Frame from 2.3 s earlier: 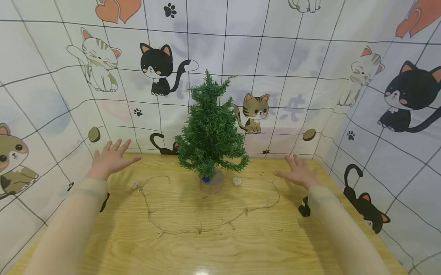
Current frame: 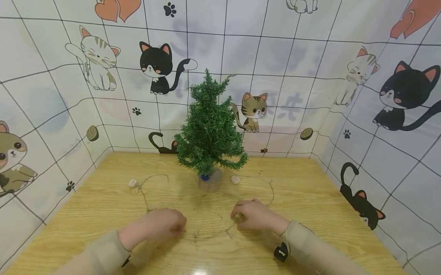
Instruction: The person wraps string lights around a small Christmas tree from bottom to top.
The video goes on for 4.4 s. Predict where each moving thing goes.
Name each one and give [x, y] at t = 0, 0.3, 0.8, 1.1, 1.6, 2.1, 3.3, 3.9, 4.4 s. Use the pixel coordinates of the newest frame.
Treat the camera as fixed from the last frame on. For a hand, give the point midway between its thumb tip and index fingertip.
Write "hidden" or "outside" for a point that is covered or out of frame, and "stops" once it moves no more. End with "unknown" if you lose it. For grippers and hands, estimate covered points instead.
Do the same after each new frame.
twine string lights with white woven balls: [197, 237] [197, 229] [195, 219] [196, 211] [193, 199] [181, 186] [202, 203] [210, 190] [193, 183]
left hand: [182, 234] [182, 224] [181, 213] [182, 204] [175, 191] [158, 175] [175, 216] [208, 199] [181, 176]
right hand: [238, 223] [238, 225] [236, 227] [236, 232] [233, 231] [242, 227] [234, 204] [228, 204] [214, 186]

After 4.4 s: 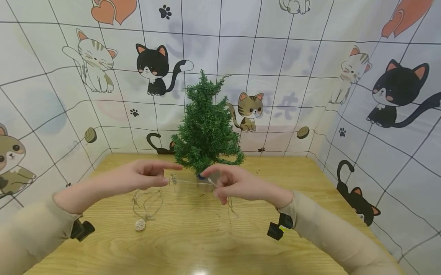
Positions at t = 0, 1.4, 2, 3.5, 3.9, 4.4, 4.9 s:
twine string lights with white woven balls: [189, 182] [156, 91] [171, 82] [219, 46] [218, 56] [213, 70] [187, 97]
left hand: [178, 174] [120, 77] [146, 81] [212, 44] [212, 57] [206, 72] unknown
right hand: [210, 184] [223, 122] [240, 121] [257, 114] [258, 114] [257, 118] [248, 129]

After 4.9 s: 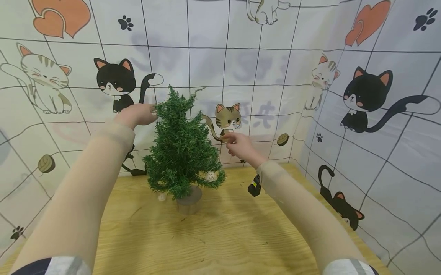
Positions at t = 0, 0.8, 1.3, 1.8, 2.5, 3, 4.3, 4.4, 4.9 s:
twine string lights with white woven balls: [158, 112] [137, 129] [124, 139] [110, 148] [119, 161] [141, 170] [158, 169] [159, 167] [157, 158]
right hand: [227, 141] [219, 151] [219, 152] [220, 156] [187, 193] [149, 189] [181, 167] [183, 165] [178, 158]

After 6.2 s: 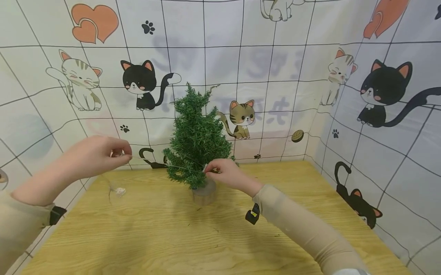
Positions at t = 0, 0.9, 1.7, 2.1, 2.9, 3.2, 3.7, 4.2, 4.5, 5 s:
twine string lights with white woven balls: [186, 168] [187, 161] [198, 153] [198, 144] [204, 132] [212, 116] [224, 104] [237, 94] [233, 98] [227, 114]
left hand: [133, 160] [162, 147] [188, 138] [169, 137] [140, 105] [151, 76] [182, 54] [198, 51] [190, 68] [181, 84]
right hand: [208, 174] [209, 164] [202, 133] [209, 129] [221, 117] [228, 113] [232, 113] [239, 107] [237, 110] [232, 114]

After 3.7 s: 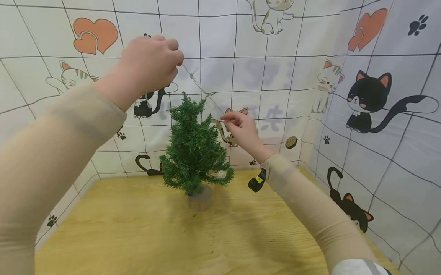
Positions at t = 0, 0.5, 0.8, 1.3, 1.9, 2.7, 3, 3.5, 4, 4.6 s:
twine string lights with white woven balls: [217, 111] [230, 101] [226, 105] [221, 121] [224, 121] [220, 137] [218, 138] [215, 145] [207, 154] [192, 159]
left hand: [177, 64] [192, 62] [185, 77] [177, 92] [187, 80] [179, 92] [164, 102] [144, 122] [117, 136] [107, 133]
right hand: [226, 119] [232, 114] [231, 117] [226, 121] [230, 118] [226, 128] [223, 132] [220, 137] [221, 141] [225, 135]

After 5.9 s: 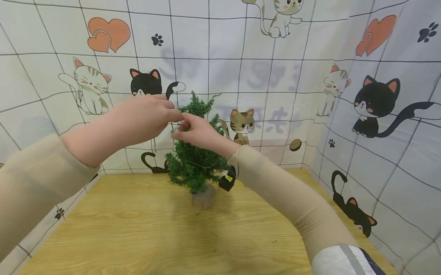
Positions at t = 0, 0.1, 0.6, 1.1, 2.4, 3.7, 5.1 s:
twine string lights with white woven balls: [196, 157] [196, 156] [194, 156] [195, 156] [193, 154] [209, 144] [205, 140]
left hand: [172, 122] [172, 122] [149, 103] [139, 98] [166, 140] [224, 108] [191, 90]
right hand: [174, 128] [173, 127] [172, 117] [171, 114] [198, 158] [228, 124] [220, 120]

